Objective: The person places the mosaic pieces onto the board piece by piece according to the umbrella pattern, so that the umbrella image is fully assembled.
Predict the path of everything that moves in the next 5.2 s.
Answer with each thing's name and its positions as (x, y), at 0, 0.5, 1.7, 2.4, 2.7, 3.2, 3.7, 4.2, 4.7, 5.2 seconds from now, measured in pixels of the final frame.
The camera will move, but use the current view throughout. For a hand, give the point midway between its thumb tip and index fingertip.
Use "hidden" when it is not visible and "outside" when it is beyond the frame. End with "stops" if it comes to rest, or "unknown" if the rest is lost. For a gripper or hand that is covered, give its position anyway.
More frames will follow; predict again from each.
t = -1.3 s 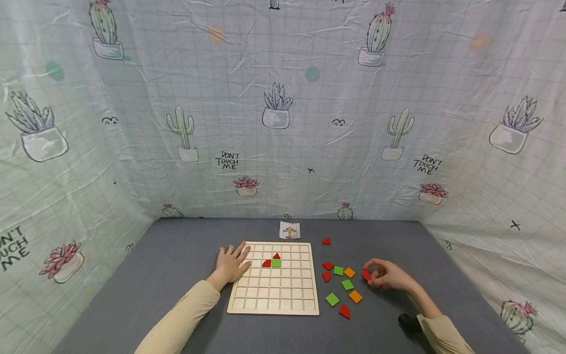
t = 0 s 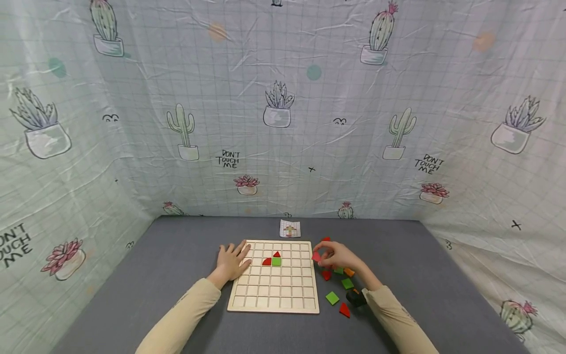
red quarter-circle tile: (316, 257) (297, 257) (287, 262) stops
right hand: (314, 259) (296, 258) (286, 261) (286, 264) (286, 263) (299, 254) (324, 259) (340, 266) (348, 272) (350, 274)

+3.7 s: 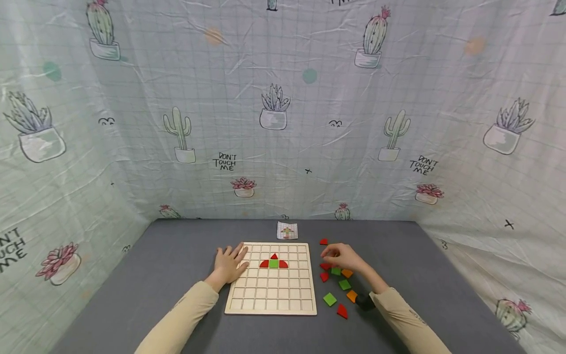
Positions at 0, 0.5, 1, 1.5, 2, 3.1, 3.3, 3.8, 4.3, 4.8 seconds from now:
orange square tile: (348, 273) (348, 273) (348, 273) (347, 273) (347, 272) (348, 271) (345, 270) (335, 268) (320, 270) (299, 274)
right hand: (322, 260) (338, 267) (346, 272) (347, 274) (346, 274) (348, 274) (346, 273) (337, 270) (320, 273) (300, 277)

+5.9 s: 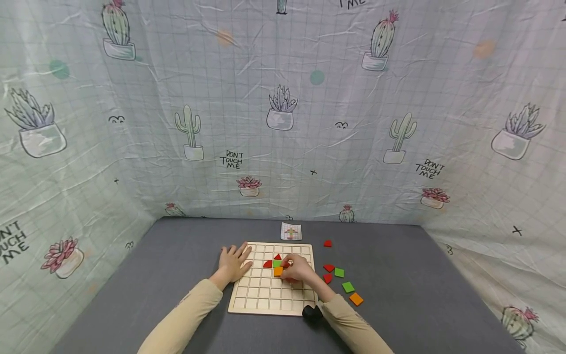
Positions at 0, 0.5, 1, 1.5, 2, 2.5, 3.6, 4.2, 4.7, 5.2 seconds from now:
right hand: (280, 275) (277, 275) (279, 274) (280, 275) (293, 263) (320, 266) (343, 276) stops

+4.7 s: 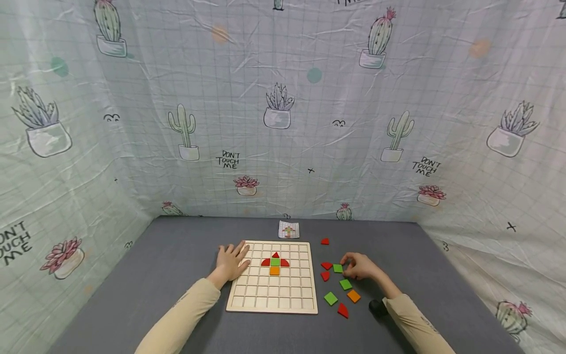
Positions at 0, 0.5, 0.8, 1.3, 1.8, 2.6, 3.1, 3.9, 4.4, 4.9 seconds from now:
green square tile: (338, 268) (338, 269) (339, 267) (340, 265) (327, 263) (294, 267) (273, 270) (264, 270) stops
right hand: (340, 272) (340, 272) (341, 271) (342, 267) (330, 265) (296, 270) (275, 272) (266, 272) stops

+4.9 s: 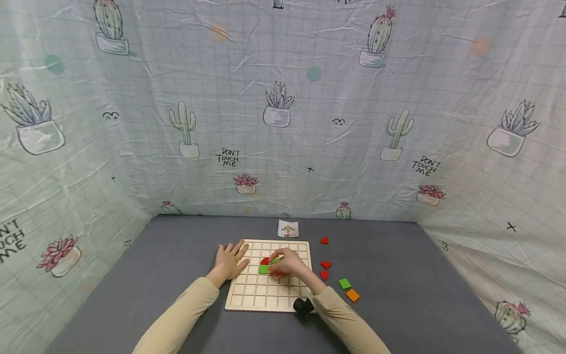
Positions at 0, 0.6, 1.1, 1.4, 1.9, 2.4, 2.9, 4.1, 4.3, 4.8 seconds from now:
green square tile: (330, 297) (330, 297) (330, 297) (330, 297) (329, 297) (327, 294) (328, 291) (309, 279) (303, 277) (293, 273)
right hand: (266, 267) (291, 271) (317, 282) (327, 291) (329, 296) (328, 295) (330, 294) (312, 282) (305, 279) (294, 276)

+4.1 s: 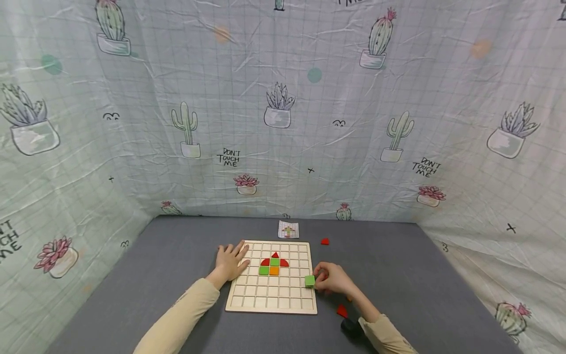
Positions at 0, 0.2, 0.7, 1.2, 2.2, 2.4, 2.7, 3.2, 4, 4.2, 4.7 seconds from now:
green square tile: (310, 280) (304, 278) (294, 274) (288, 270) stops
right hand: (312, 283) (306, 281) (295, 278) (289, 273) (286, 273) (286, 274) (286, 274) (287, 271) (310, 259) (317, 255) (326, 244)

